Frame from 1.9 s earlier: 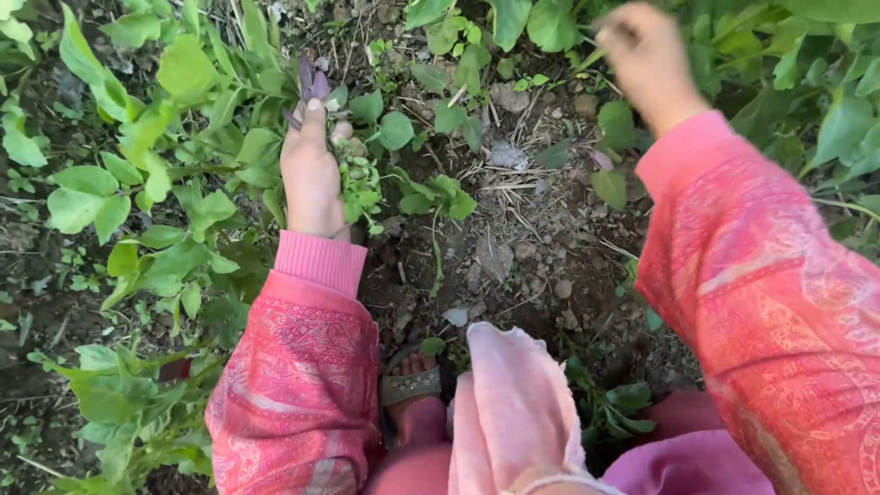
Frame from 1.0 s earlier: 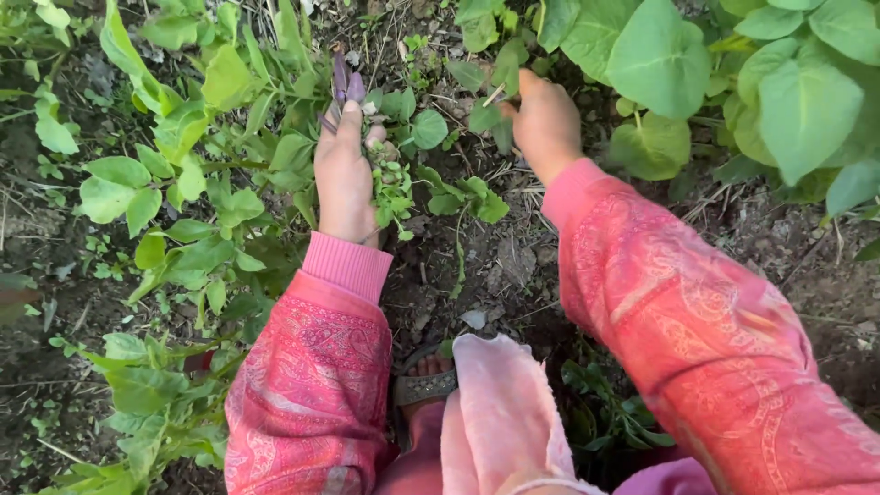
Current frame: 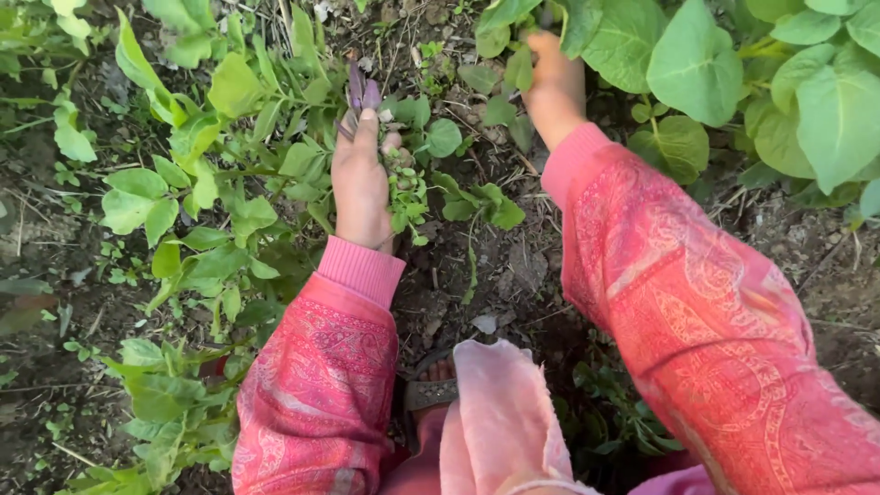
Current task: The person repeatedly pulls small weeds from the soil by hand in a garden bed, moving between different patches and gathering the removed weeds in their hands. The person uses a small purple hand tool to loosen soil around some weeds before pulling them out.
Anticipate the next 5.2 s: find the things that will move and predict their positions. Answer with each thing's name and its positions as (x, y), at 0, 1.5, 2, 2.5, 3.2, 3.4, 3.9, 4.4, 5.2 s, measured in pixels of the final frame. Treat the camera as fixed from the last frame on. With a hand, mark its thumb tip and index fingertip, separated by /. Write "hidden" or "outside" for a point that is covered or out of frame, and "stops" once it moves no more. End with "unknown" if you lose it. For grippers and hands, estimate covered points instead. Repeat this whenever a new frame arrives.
small purple hand tool: (362, 91) (358, 87) (360, 86) (460, 156) (373, 127) (373, 117) (371, 121) (375, 128) (396, 127)
bunch of small green weeds: (406, 190) (407, 184) (407, 185) (440, 186) (371, 190) (374, 184) (377, 186) (378, 186) (411, 205)
left hand: (367, 112)/(375, 93) (365, 108)/(372, 94) (366, 107)/(372, 94) (468, 180)/(468, 166) (373, 152)/(369, 121) (375, 152)/(366, 114) (379, 150)/(362, 107) (381, 157)/(367, 116) (406, 156)/(405, 144)
right hand: (530, 55)/(533, 66) (441, 117)/(414, 85) (426, 105)/(430, 119) (475, 220)/(473, 210) (454, 205)/(440, 188) (475, 183)/(463, 176) (472, 163)/(461, 145) (444, 169)/(437, 159) (450, 152)/(456, 146)

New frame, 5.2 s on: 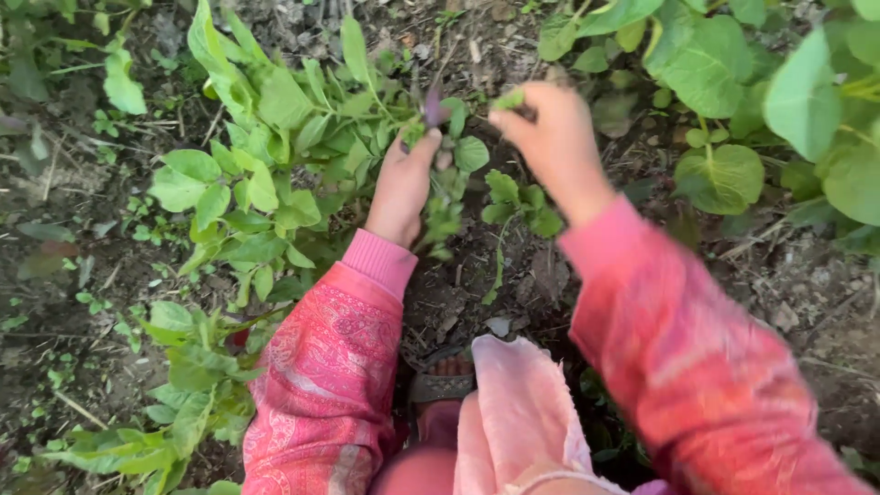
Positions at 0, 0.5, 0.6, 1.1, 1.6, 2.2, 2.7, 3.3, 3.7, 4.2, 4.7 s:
small purple hand tool: (432, 106) (505, 127) (559, 132) (504, 59) (522, 83) (543, 106) (561, 153) (586, 223) hidden hidden hidden
bunch of small green weeds: (440, 186) (491, 196) (538, 177) (493, 99) (519, 126) (538, 144) (527, 182) (554, 256) (583, 174) (552, 246) hidden
left hand: (440, 135)/(439, 124) (521, 161)/(517, 147) (556, 170)/(559, 141) (505, 105)/(507, 70) (525, 139)/(525, 115) (544, 158)/(537, 118) (563, 160)/(556, 152) (578, 249)/(592, 239) (646, 155)/(613, 128) (642, 204)/(606, 172) (668, 189)/(622, 162)
right hand: (484, 133)/(491, 128) (589, 156)/(578, 136) (666, 84)/(655, 68) (687, 50)/(683, 23) (572, 86)/(586, 85) (585, 73)/(588, 82) (573, 178)/(575, 169) (713, 222)/(699, 228) (793, 167)/(806, 127) (811, 171)/(774, 146) (765, 214)/(759, 232)

